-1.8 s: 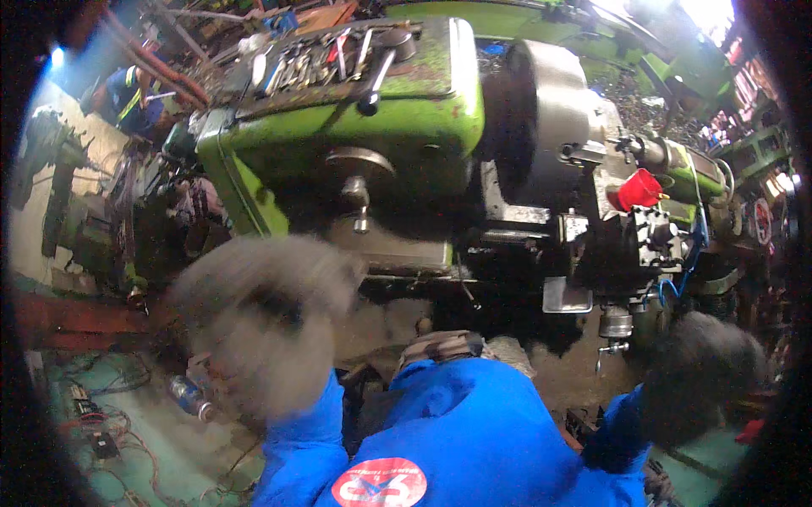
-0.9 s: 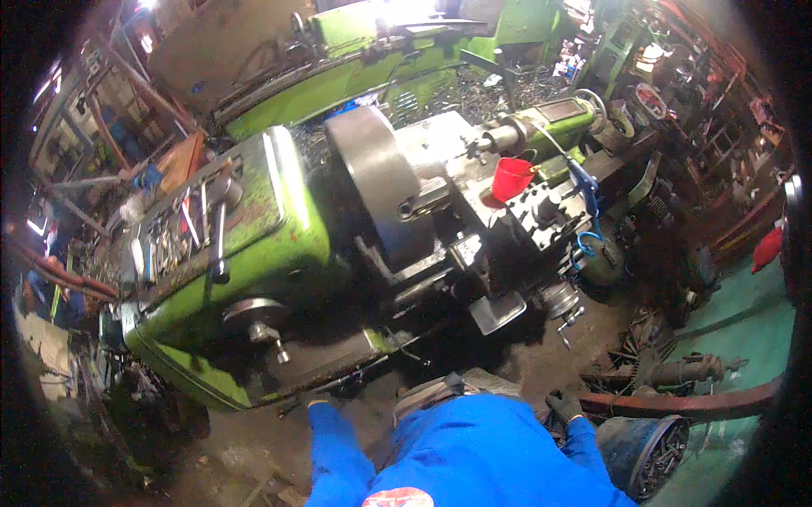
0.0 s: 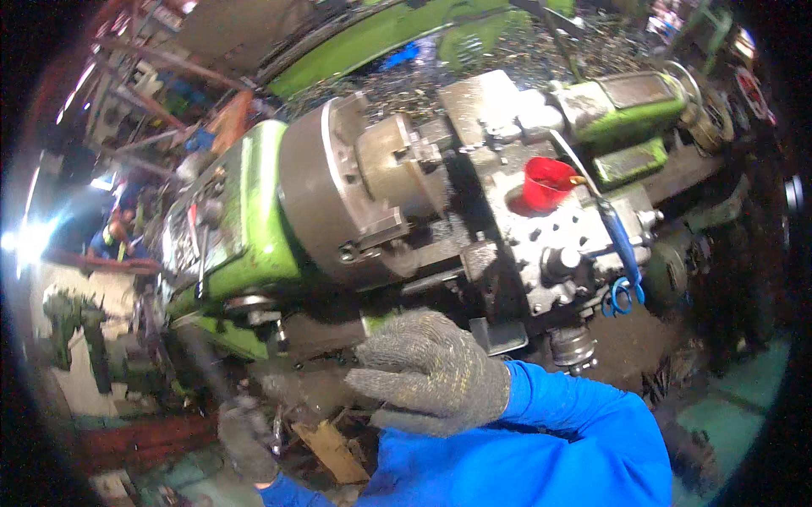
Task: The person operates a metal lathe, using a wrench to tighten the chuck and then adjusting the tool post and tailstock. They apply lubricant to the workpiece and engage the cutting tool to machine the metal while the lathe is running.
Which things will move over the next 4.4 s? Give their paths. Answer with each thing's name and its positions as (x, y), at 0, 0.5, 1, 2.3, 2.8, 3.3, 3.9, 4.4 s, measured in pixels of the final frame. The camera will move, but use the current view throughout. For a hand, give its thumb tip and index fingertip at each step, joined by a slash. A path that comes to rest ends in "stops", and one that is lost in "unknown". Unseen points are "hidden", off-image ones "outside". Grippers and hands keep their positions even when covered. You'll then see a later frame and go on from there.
chuck key with long pipe handle: (222, 380) (380, 375) (598, 302) (451, 211) (480, 210) (395, 169) (396, 168) (394, 221)
large steel lathe chuck: (355, 188) (355, 188) (380, 184) (363, 175) (375, 185) (362, 172) (340, 179) (355, 191)
left hand: (235, 408)/(250, 402) (386, 361)/(371, 320) (355, 110)/(309, 100) (377, 263)/(312, 239) (369, 163)/(300, 128) (399, 236)/(320, 195) (377, 205)/(299, 160) (382, 195)/(384, 168)
right hand: (388, 407)/(361, 376) (474, 380)/(478, 364) (560, 388)/(569, 384) (544, 319)/(551, 293) (562, 328)/(578, 298) (499, 251)/(517, 219) (475, 239)/(485, 207) (441, 292)/(457, 251)

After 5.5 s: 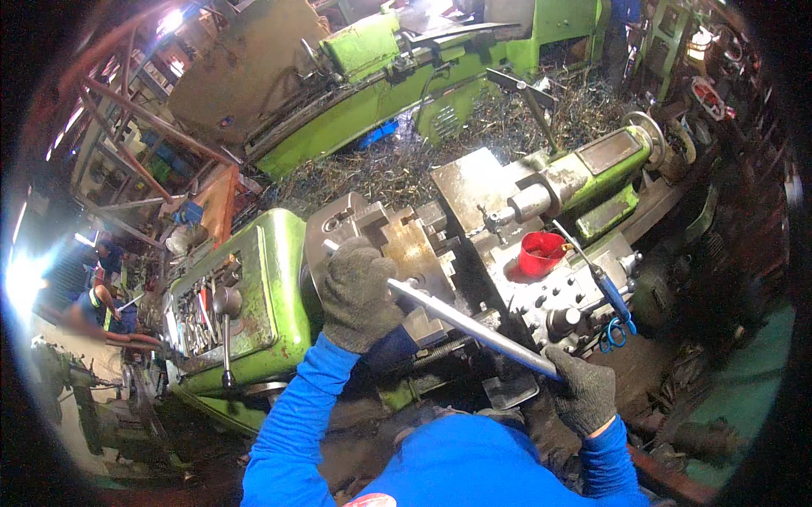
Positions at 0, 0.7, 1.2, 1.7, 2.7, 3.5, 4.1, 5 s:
chuck key with long pipe handle: (450, 317) (434, 321) (444, 233) (425, 166) (410, 157) (377, 174) (303, 241) (430, 151)
left hand: (419, 292)/(390, 275) (409, 283)/(387, 262) (384, 235)/(353, 214) (377, 196)/(351, 203) (359, 190)/(343, 205) (397, 231)/(372, 204) (406, 217)/(377, 157) (418, 198)/(386, 179)
right hand: (547, 387)/(549, 352) (508, 407)/(513, 372) (556, 260)/(553, 241) (525, 136)/(527, 127) (487, 129)/(492, 114) (406, 112)/(395, 101) (487, 76)/(469, 59) (474, 260)/(471, 260)

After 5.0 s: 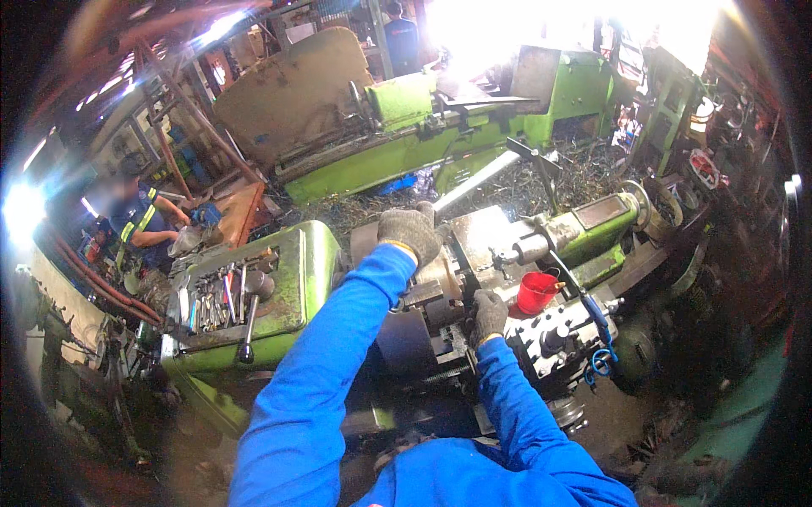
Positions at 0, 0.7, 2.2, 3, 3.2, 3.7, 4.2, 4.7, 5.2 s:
chuck key with long pipe handle: (457, 193) (348, 236) (473, 215) (474, 228) (473, 231) (481, 229) (447, 226) (440, 226) (457, 221)
small metal sleeve: hidden hidden hidden hidden (489, 300) (483, 333) (462, 409) (467, 425) (462, 433)
left hand: (442, 228)/(418, 210) (428, 222)/(402, 216) (452, 238)/(429, 221) (448, 252)/(439, 230) (446, 252)/(434, 233) (448, 254)/(433, 235) (428, 243)/(417, 232) (423, 243)/(412, 235) (401, 258)/(398, 231)
right hand: (476, 294)/(473, 294) (465, 272)/(463, 273) (479, 340)/(489, 326) (489, 303)/(495, 298) (487, 306)/(494, 302) (476, 333)/(484, 321) (452, 425)/(460, 408) (460, 446)/(461, 425) (458, 444)/(452, 429)

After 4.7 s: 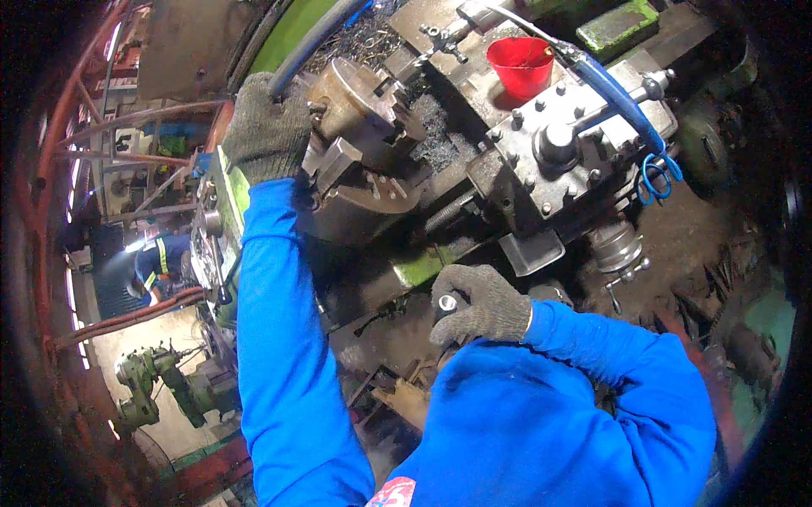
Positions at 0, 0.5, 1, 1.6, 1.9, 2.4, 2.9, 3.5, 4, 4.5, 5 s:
chuck key with long pipe handle: (308, 46) (353, 20) (373, 21) outside outside outside outside (357, 0) outside (343, 9) (344, 4)
small metal sleeve: hidden hidden hidden hidden hidden hidden hidden hidden hidden (419, 334) (425, 295)
left hand: (295, 81)/(277, 81) (299, 107)/(275, 83) (304, 95)/(287, 86) (310, 69)/(291, 59) (321, 47)/(294, 30) (298, 65)/(282, 52) (282, 79)/(264, 81) (305, 60)/(287, 63) (316, 50)/(290, 50) (305, 65)/(289, 61) (295, 63)/(284, 60)

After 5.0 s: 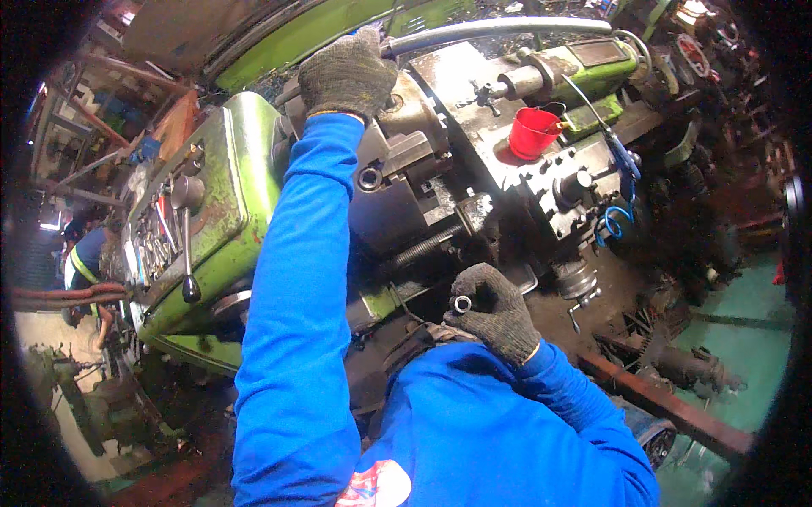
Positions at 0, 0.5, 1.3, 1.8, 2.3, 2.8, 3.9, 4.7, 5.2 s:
chuck key with long pipe handle: (457, 32) (389, 38) (375, 48) (456, 71) (470, 95) (458, 64) (449, 56) stops
large steel lathe chuck: (387, 165) (387, 165) (387, 165) (365, 157) (351, 157) (360, 174) stops
small metal sleeve: (462, 304) (487, 243) (500, 233) (475, 150) hidden hidden (432, 128) stops
left hand: (382, 56)/(368, 48) (358, 56)/(349, 50) (347, 75)/(343, 61) (379, 108)/(369, 82) (390, 111)/(379, 92) (380, 89)/(374, 69) (373, 87)/(361, 59) stops
right hand: (449, 319)/(462, 293) (500, 228)/(482, 220) (509, 221)/(490, 216) (479, 153)/(489, 145) (450, 124)/(460, 110) (449, 114)/(448, 106) (446, 120)/(452, 112) (441, 123)/(445, 113) (441, 128)/(442, 122)

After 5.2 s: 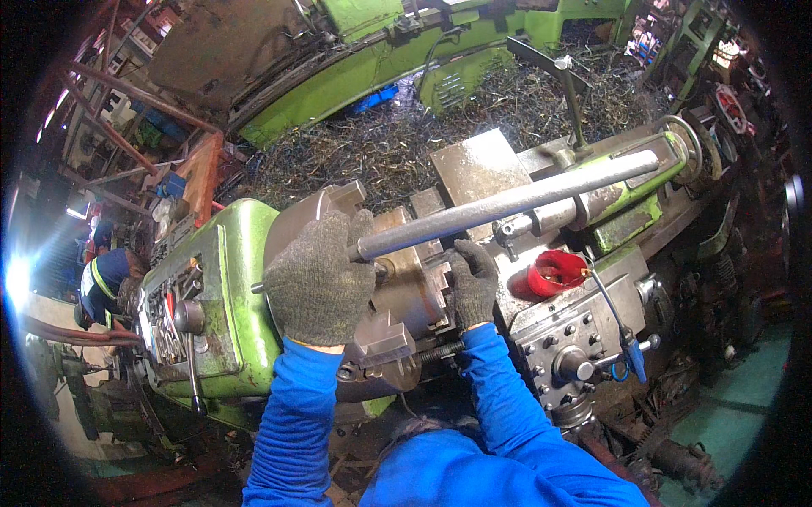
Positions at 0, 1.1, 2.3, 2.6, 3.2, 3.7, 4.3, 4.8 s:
chuck key with long pipe handle: (459, 218) (472, 276) (372, 148) (383, 142) (325, 170) (428, 171) (364, 315) (334, 328)
left hand: (360, 260)/(344, 225) (366, 235)/(367, 226) (367, 174)/(360, 128) (373, 164)/(374, 130) (410, 239)/(400, 226) (376, 245)/(350, 202) (350, 193)/(348, 128) (359, 181)/(352, 116)

